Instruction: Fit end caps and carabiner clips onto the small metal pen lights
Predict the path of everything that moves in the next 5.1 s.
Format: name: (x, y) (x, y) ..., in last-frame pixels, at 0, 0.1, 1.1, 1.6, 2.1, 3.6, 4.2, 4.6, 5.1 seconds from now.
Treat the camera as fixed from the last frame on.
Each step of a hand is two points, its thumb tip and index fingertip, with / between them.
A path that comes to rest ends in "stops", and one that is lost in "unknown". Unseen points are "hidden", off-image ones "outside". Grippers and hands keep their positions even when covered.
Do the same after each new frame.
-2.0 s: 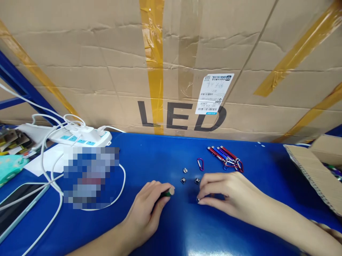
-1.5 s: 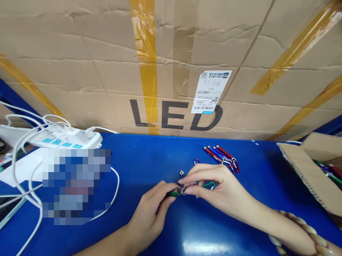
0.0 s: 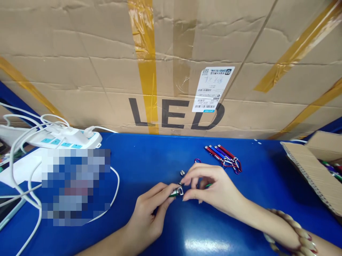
green pen light: (174, 193) (174, 195) (175, 200) (166, 189) (169, 191) (170, 193) (172, 197) (175, 204) (176, 206)
silver end cap: (181, 191) (181, 193) (182, 198) (199, 180) hidden hidden hidden hidden (198, 177)
silver end cap: (180, 184) (180, 184) (180, 184) (180, 184) (180, 184) (179, 181) (179, 190) (181, 200) (181, 202)
left hand: (171, 197)/(186, 187) (171, 197)/(186, 189) (173, 200)/(182, 201) (169, 189)/(178, 182) (171, 192)/(181, 185) (172, 196)/(178, 187) (175, 200)/(182, 192) (173, 204)/(190, 197) (174, 209)/(187, 196)
right hand: (180, 200)/(181, 187) (186, 198)/(181, 193) (177, 204)/(186, 202) (202, 181)/(201, 181) (200, 189)/(197, 193) (181, 182)/(177, 182) (178, 188)/(178, 189) (180, 205)/(185, 204) (176, 216)/(188, 211)

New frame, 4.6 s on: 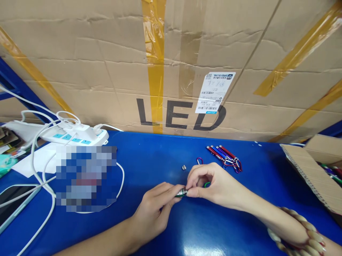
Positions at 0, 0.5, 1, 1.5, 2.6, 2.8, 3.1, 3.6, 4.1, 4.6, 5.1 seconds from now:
green pen light: (180, 194) (181, 196) (180, 193) (180, 197) (171, 184) (172, 185) (173, 188) (179, 194) (180, 199) (178, 192) (178, 200)
silver end cap: (185, 191) (185, 193) (186, 190) (184, 197) (188, 179) (192, 177) (201, 172) hidden hidden hidden hidden
silver end cap: (195, 180) (195, 180) (195, 180) (195, 180) (193, 180) (192, 180) (201, 163) (188, 192) (185, 196) (184, 189) (188, 199)
left hand: (178, 195)/(194, 189) (178, 200)/(191, 187) (178, 195)/(191, 195) (174, 198)/(187, 189) (174, 186)/(181, 179) (174, 186)/(181, 179) (177, 191)/(184, 182) (179, 197)/(189, 192) (176, 202)/(189, 192) (175, 194)/(188, 184) (179, 201)/(186, 204)
right hand: (184, 195)/(188, 195) (181, 204)/(191, 202) (185, 198)/(188, 196) (179, 200)/(189, 200) (193, 183)/(187, 182) (194, 179)/(187, 179) (203, 164)/(201, 165) (186, 191)/(188, 196) (181, 208)/(188, 201) (181, 194)/(187, 189) (191, 195)/(188, 200)

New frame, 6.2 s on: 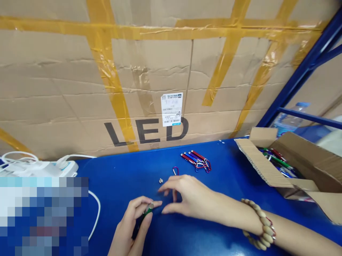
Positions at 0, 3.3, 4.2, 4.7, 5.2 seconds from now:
purple pen light: hidden hidden hidden (197, 200) (138, 218)
right hand: (163, 217)/(157, 197) (281, 152)/(277, 150) (278, 166)/(280, 165) (204, 191)/(193, 193) (171, 206)/(166, 194)

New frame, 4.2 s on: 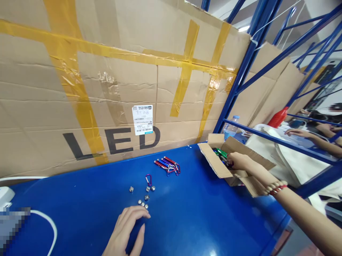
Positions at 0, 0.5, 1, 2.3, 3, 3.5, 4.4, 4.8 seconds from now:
purple pen light: hidden (162, 201) (101, 237) (122, 235) (117, 240) (118, 236) (124, 237) (121, 234)
silver button battery: (146, 206) (149, 207) (152, 208) (141, 234) hidden hidden hidden hidden
silver button battery: (143, 204) (143, 204) (143, 204) (143, 204) (143, 204) (146, 201) (119, 225) hidden
right hand: (226, 163)/(227, 162) (167, 191)/(159, 195) (140, 215)/(136, 203) (122, 232)/(122, 233) (149, 208)/(143, 204) (150, 201)/(147, 204) (129, 227)/(119, 234) (135, 215)/(131, 208)

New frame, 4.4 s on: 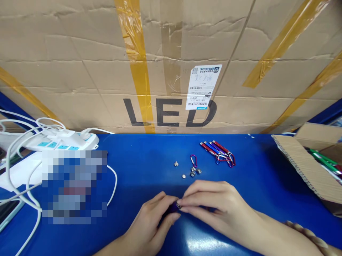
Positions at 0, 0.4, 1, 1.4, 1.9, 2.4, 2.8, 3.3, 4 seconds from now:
purple pen light: (174, 207) (171, 203) (171, 205) (174, 204) (174, 207) (170, 202) (170, 202) (171, 203) (171, 198)
silver end cap: (192, 174) (192, 174) (192, 174) (192, 174) (192, 174) (192, 174) (196, 177) (188, 187) (178, 190)
silver button battery: (184, 176) (184, 176) (190, 188) (187, 188) (179, 205) hidden hidden hidden hidden
left hand: (176, 211)/(181, 214) (173, 207)/(180, 209) (171, 204)/(177, 211) (176, 207)/(181, 210) (176, 210)/(179, 217) (174, 205)/(178, 208) (174, 205)/(176, 209) (175, 206)/(178, 210) (171, 202)/(179, 195)
right hand: (185, 207)/(175, 208) (186, 193)/(181, 184) (190, 188)/(191, 188) (185, 192)/(185, 191) (179, 208)/(177, 210) (201, 175)/(199, 170) (197, 180)/(195, 180) (187, 190)/(190, 191) (180, 191)/(178, 189)

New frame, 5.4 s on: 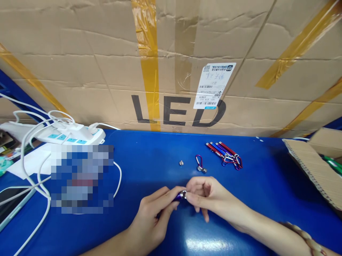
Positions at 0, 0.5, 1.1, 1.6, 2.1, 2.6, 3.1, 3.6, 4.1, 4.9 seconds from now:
purple pen light: (178, 197) (182, 209) (183, 205) (171, 192) (171, 194) (172, 193) (183, 210) (182, 203) (181, 206) (184, 205)
silver end cap: (184, 193) (191, 208) (188, 205) (197, 178) (192, 178) stops
silver end cap: (181, 163) (181, 163) (181, 163) (181, 163) (183, 166) (182, 185) (191, 208) (185, 202) (189, 206) (187, 203)
left hand: (176, 201)/(190, 188) (179, 209)/(189, 211) (176, 207)/(183, 219) (171, 193)/(177, 188) (171, 194)/(177, 190) (170, 192)/(176, 190) (179, 212)/(190, 206) (172, 207)/(189, 195) (177, 208)/(190, 209) (177, 207)/(186, 210)
right hand: (183, 205)/(187, 199) (191, 211)/(190, 213) (182, 213)/(193, 211) (197, 180)/(198, 181) (186, 164)/(182, 168) (181, 181)/(180, 182) (192, 204)/(192, 214) (181, 209)/(191, 212) (187, 212)/(189, 210) (184, 203)/(190, 211)

